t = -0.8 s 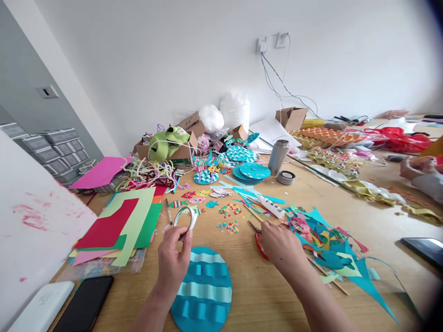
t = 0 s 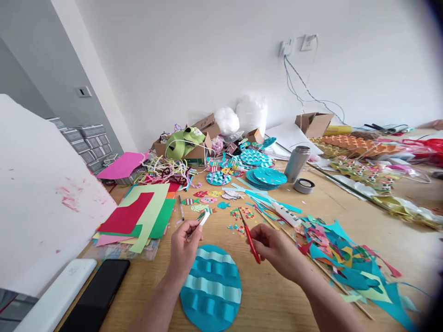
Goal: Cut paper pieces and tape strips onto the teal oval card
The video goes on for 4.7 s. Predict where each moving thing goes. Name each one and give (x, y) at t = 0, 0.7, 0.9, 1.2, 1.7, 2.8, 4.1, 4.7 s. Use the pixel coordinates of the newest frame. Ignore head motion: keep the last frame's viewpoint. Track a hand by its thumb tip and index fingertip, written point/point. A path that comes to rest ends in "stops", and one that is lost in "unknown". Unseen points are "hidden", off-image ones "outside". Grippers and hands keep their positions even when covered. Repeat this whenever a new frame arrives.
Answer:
red-handled scissors: (249, 237) (235, 255) (236, 256) (236, 256) (236, 255) (237, 257) (237, 248) (231, 259)
white tape roll: (201, 222) (211, 227) (212, 228) (215, 229) (218, 227) (213, 233) (202, 229) (200, 229)
small white tape piece: hidden hidden hidden hidden hidden (225, 226) (223, 224) (211, 246)
left hand: (202, 225)/(202, 229) (210, 230)/(211, 231) (213, 232)/(213, 232) (214, 234)/(214, 234) (215, 235)/(216, 233) (216, 236)/(216, 232) (208, 234)/(210, 233) (208, 239)/(209, 242)
right hand: (251, 242)/(251, 244) (224, 260)/(237, 266) (225, 257)/(240, 265) (225, 259)/(240, 265) (224, 259)/(236, 268) (224, 260)/(237, 270) (234, 246)/(241, 249) (231, 259)/(236, 258)

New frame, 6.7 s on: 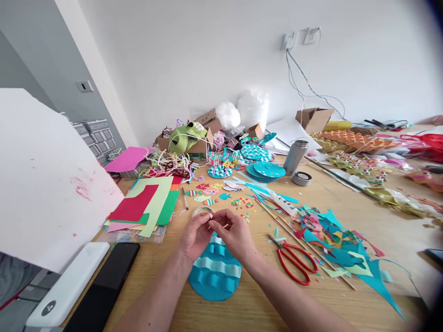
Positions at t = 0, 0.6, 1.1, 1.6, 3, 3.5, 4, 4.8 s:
small white tape piece: (210, 217) (210, 214) (212, 214) (209, 224) hidden (211, 216) (210, 215) (217, 226)
left hand: (209, 216)/(211, 215) (209, 214)/(209, 213) (210, 215)/(210, 215) (204, 214)/(205, 212) (202, 211)/(200, 211) (211, 214)/(211, 215) (210, 215)/(210, 214) (218, 225)/(216, 224)
right hand: (210, 222)/(210, 220) (210, 218)/(211, 219) (213, 218)/(213, 221) (213, 217)/(212, 221) (241, 277)/(234, 287) (232, 222)/(231, 227) (222, 218)/(220, 219) (221, 227)/(221, 231)

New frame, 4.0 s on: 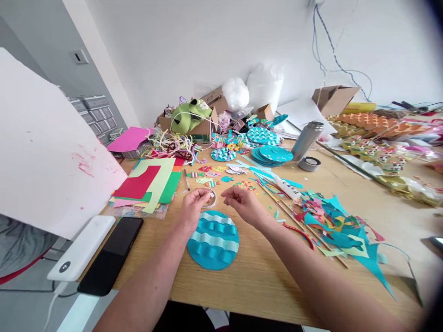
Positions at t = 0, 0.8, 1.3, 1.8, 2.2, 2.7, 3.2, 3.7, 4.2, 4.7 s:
small white tape piece: (212, 195) (217, 205) (218, 233) (220, 265) (219, 265) (219, 266) (216, 264) stops
left hand: (212, 194)/(211, 194) (219, 204)/(217, 203) (203, 210)/(202, 205) (205, 285)/(211, 272) (210, 286)/(214, 273) stops
right hand: (224, 198)/(222, 199) (222, 206)/(222, 210) (226, 215)/(225, 218) (227, 265)/(225, 270) (225, 265)/(224, 270) (222, 265)/(221, 270) (222, 265)/(220, 271) stops

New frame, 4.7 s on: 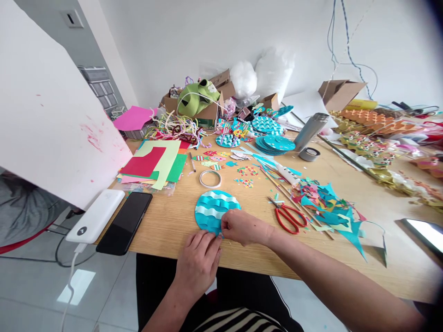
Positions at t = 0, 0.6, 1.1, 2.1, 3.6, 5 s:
red-handled scissors: (287, 215) (287, 215) (287, 215) (287, 215) (268, 240) (252, 183)
left hand: (218, 250)/(223, 238) (220, 248)/(224, 237) (221, 248)/(224, 235) (215, 253)/(223, 243) (264, 227)/(263, 220) (215, 185)/(217, 187)
right hand: (226, 233)/(227, 239) (227, 232)/(229, 240) (228, 223)/(236, 234) (262, 216)/(261, 222) (290, 245)/(271, 248) (248, 181)/(251, 185)

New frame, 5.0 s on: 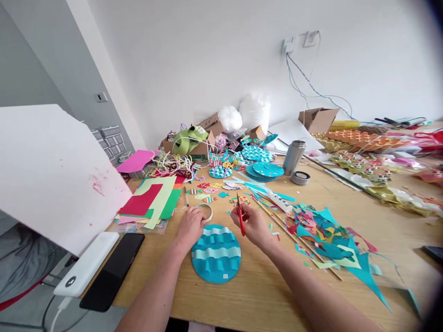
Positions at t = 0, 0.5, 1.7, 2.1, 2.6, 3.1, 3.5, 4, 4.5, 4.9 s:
red-handled scissors: (240, 216) (244, 222) (240, 234) (236, 240) (237, 241) (238, 241) (238, 240) (237, 238) (235, 237) (235, 235)
white tape roll: (203, 213) (220, 211) (210, 215) (212, 218) (213, 219) (213, 219) (214, 218) (214, 218) (211, 218) (194, 213)
left hand: (205, 220)/(207, 222) (221, 223)/(224, 224) (213, 219)/(213, 221) (217, 221)/(216, 223) (218, 222)/(217, 224) (218, 222)/(217, 224) (218, 221)/(216, 222) (218, 221)/(217, 223) (214, 224)/(214, 225) (200, 220)/(201, 220)
right hand: (230, 215)/(234, 219) (232, 221)/(234, 223) (225, 232)/(237, 238) (222, 240)/(237, 244) (222, 241)/(239, 246) (222, 240)/(240, 245) (223, 239)/(242, 244) (223, 236)/(241, 244) (223, 234)/(237, 242) (227, 231)/(237, 235)

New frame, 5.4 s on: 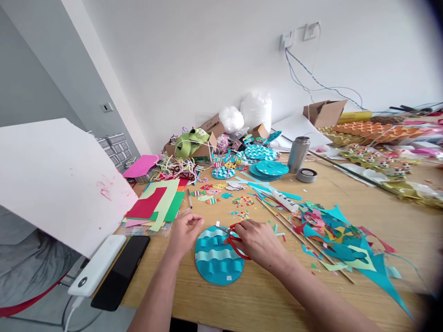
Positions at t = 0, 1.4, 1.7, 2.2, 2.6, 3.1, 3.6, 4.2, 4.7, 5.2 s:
red-handled scissors: (235, 240) (295, 279) (297, 273) stops
small white tape piece: (217, 223) (201, 267) (209, 273) (207, 279) (211, 275) (214, 280) stops
left hand: (204, 220)/(205, 221) (189, 270)/(201, 268) (196, 275)/(208, 274) (196, 281)/(208, 278) (183, 276)/(188, 265) (194, 290)/(200, 279) (199, 296)/(210, 279) (198, 298)/(210, 280) (199, 297)/(210, 279) (200, 300)/(213, 281)
right hand: (231, 236)/(239, 236) (299, 277)/(297, 271) (241, 273)/(243, 279) (205, 279)/(214, 287) (213, 279)/(217, 282) (219, 279)/(220, 288) (218, 278)/(218, 289) (218, 275)/(217, 287) (218, 274)/(218, 284) (218, 274)/(219, 284)

